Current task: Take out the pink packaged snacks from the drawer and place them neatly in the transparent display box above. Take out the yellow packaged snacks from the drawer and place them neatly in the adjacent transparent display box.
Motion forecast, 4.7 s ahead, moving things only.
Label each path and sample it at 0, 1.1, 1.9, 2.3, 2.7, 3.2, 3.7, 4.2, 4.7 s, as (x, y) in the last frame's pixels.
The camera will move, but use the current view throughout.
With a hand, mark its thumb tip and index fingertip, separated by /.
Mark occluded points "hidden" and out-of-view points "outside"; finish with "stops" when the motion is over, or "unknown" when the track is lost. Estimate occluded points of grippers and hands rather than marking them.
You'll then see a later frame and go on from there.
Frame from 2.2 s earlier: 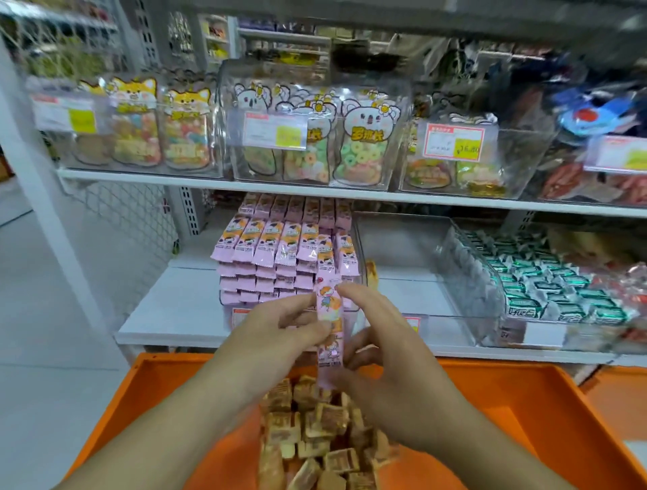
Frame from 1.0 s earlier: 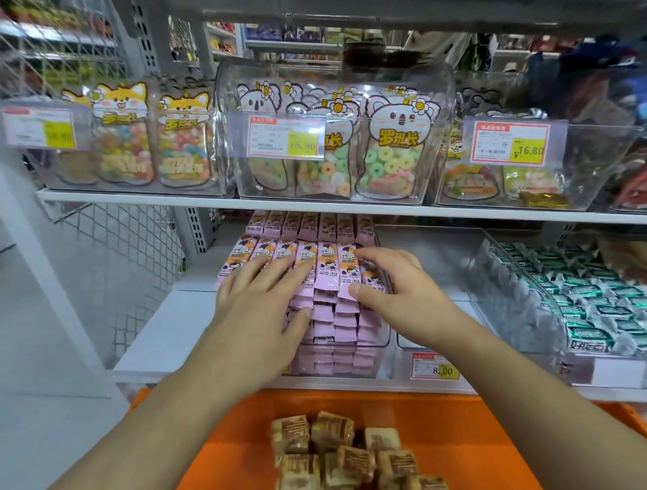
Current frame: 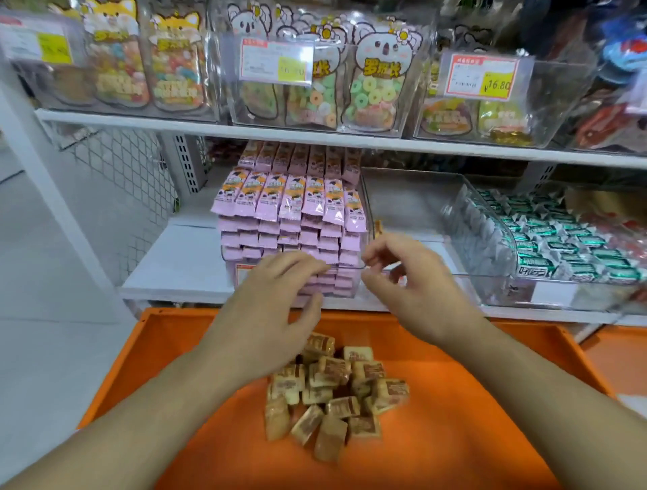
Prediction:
yellow wrapped cake: hidden (349, 367) (409, 287) (431, 273) (451, 286) (434, 299) (427, 305) (459, 263) (406, 241)
yellow wrapped cake: hidden (386, 384) (442, 283) (460, 291) (479, 288) (465, 296) (447, 309) (475, 274) (419, 242)
left hand: (321, 291)/(327, 263) (352, 380)/(339, 368) (373, 288)/(365, 282) (378, 273)/(384, 267) (404, 303)/(386, 274) (399, 293)/(388, 280) (419, 312)/(397, 300) (425, 270)/(410, 261) (398, 308)/(394, 272)
right hand: (365, 269)/(365, 263) (390, 389)/(397, 379) (435, 297)/(436, 272) (453, 290)/(439, 272) (460, 314)/(454, 260) (441, 319)/(437, 275) (422, 302)/(420, 278) (419, 312)/(424, 251) (401, 269)/(401, 240)

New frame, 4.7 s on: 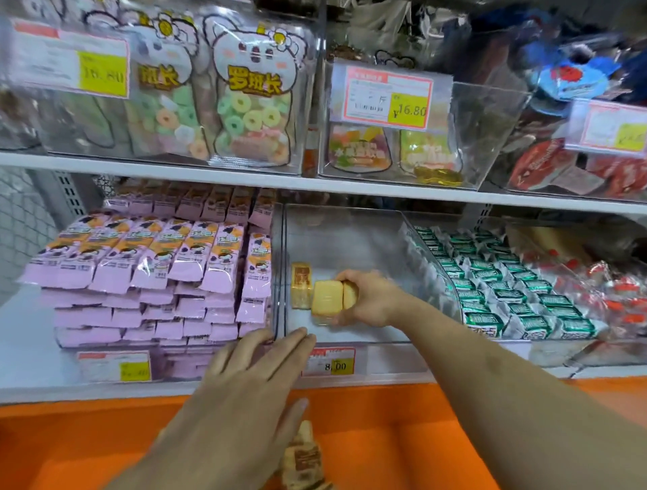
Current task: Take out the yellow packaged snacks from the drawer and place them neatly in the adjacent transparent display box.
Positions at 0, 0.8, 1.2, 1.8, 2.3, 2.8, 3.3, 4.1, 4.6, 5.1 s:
yellow wrapped cake: (328, 301) (337, 284) (350, 273) (350, 272) stops
yellow wrapped cake: (349, 296) (365, 275) (377, 265) (378, 267) (380, 273) stops
yellow wrapped cake: (300, 286) (300, 286) (300, 286) (300, 286) (300, 287) (319, 299) (312, 292) (322, 278) (325, 275) (327, 273)
left hand: (310, 406)/(311, 344) (307, 413)/(305, 344) (306, 412)/(305, 344) (303, 425)/(298, 356) (296, 431)/(297, 368) (305, 408)/(310, 332) (308, 406)/(312, 329) (291, 436)/(296, 367) (295, 434)/(302, 355) (280, 475)/(285, 392)
right hand: (333, 327)/(333, 289) (331, 299)/(334, 285) (348, 296)/(351, 270) (352, 300)/(353, 272) (286, 313)/(294, 263) (333, 318)/(324, 277) (309, 310)/(320, 269) (312, 309)/(316, 266) (320, 307)/(319, 259) (333, 411)/(327, 379)

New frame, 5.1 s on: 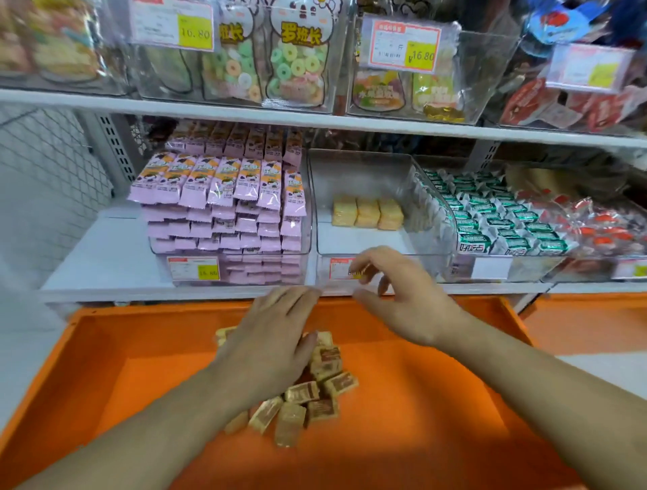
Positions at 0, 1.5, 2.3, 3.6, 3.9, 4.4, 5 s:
yellow wrapped cake: hidden (305, 340) (289, 272) (361, 243) (356, 240) (370, 234) (371, 235)
yellow wrapped cake: hidden (338, 338) (343, 275) (381, 237) (388, 232) (400, 223) (399, 224)
left hand: (321, 331)/(321, 284) (311, 345)/(304, 333) (311, 278)/(315, 276) (337, 308)/(332, 263) stops
right hand: (357, 293)/(353, 272) (328, 343)/(353, 335) (319, 300)/(341, 239) (375, 255)/(364, 221) (349, 234)/(354, 231) (363, 231)/(368, 222) (368, 237)/(373, 225)

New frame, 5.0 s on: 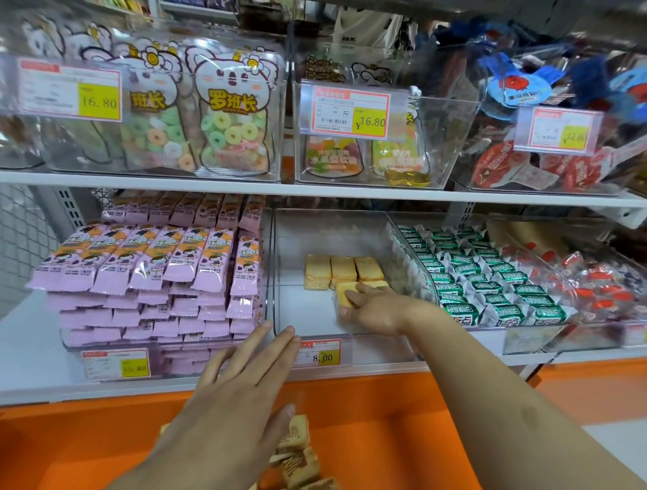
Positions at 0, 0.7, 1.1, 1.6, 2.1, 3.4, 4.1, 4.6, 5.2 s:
yellow wrapped cake: hidden hidden hidden hidden (240, 455) (260, 411) (258, 418) (278, 390) (295, 300)
yellow wrapped cake: hidden hidden outside (283, 436) (278, 446) (311, 401) (305, 424) (319, 417) (314, 299)
left hand: (290, 412)/(289, 345) (300, 407)/(302, 333) outside/(246, 427) (228, 477)/(229, 413) (227, 478)/(235, 439) (262, 427)/(240, 375) (301, 423)/(287, 393) (302, 388)/(297, 375) (296, 389)/(301, 327)
right hand: (340, 306)/(348, 289) (346, 298)/(346, 287) (318, 450)/(311, 420) (291, 480)/(285, 425) (292, 473)/(289, 425) (308, 387)/(290, 367) (294, 420)/(315, 362) (294, 448)/(277, 358) (304, 325)/(299, 278)

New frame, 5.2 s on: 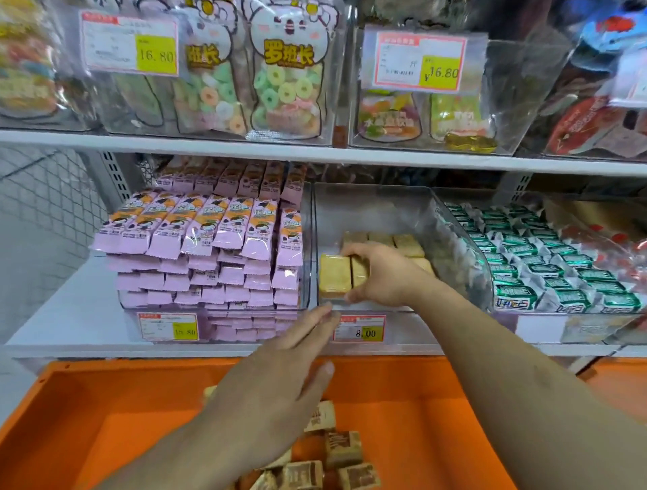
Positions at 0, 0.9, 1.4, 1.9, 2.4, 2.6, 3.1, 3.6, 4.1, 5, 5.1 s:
yellow wrapped cake: (335, 276) (331, 278) (331, 261) (330, 247) stops
yellow wrapped cake: (359, 273) (355, 264) (358, 278) (362, 292) (360, 275) stops
yellow wrapped cake: (343, 448) (343, 448) (343, 448) (343, 448) (343, 448) (343, 448) (343, 448) (343, 448) (340, 453) (333, 461) (332, 469)
left hand: (344, 361)/(348, 300) (349, 369)/(349, 302) (346, 373)/(349, 304) (345, 375)/(350, 307) (347, 371)/(351, 304) (347, 372)/(349, 305) (321, 405)/(326, 331) outside/(232, 458) outside outside/(208, 484) outside/(221, 488)
right hand: (344, 301)/(339, 254) (342, 289)/(336, 274) (339, 280)/(333, 254) (335, 261)/(334, 237) (352, 279)/(349, 246) (352, 275)/(350, 247) (356, 291)/(345, 250) outside/(327, 471) outside/(324, 444) (333, 476)/(349, 448) outside/(348, 461)

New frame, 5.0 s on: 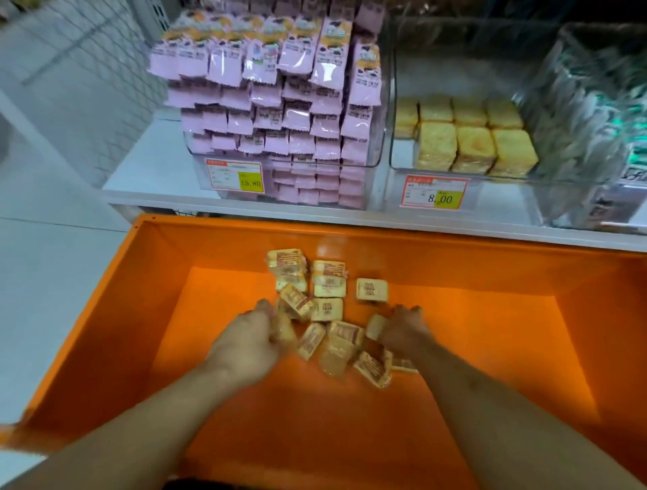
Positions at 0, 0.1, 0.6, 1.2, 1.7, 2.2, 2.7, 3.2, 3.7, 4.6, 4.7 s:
yellow wrapped cake: (283, 328) (296, 337) (355, 300) (398, 197) (466, 150) (426, 120) (414, 128) (412, 133) (408, 136) (411, 126) (411, 126)
yellow wrapped cake: (377, 328) (375, 334) (399, 276) (428, 213) (461, 191) (436, 148) (429, 155) (431, 155) (425, 161) (446, 174) (446, 176)
left hand: (284, 339)/(276, 319) (294, 345)/(287, 321) (367, 274)/(352, 259) (445, 220)/(415, 196) (469, 161)/(437, 153) (433, 200)/(453, 119) (427, 208)/(448, 127) (424, 210)/(448, 129) (428, 208)/(447, 126) (426, 214)/(445, 134) (425, 214)/(443, 135)
right hand: (379, 336)/(395, 318) (372, 350)/(393, 328) (417, 290)/(411, 255) (445, 220)/(447, 153) (440, 223)/(437, 129) (419, 166)/(423, 97) (406, 168)/(409, 105) (411, 168)/(405, 115) (409, 169)/(405, 114) (440, 171)/(427, 129) (452, 180)/(437, 147)

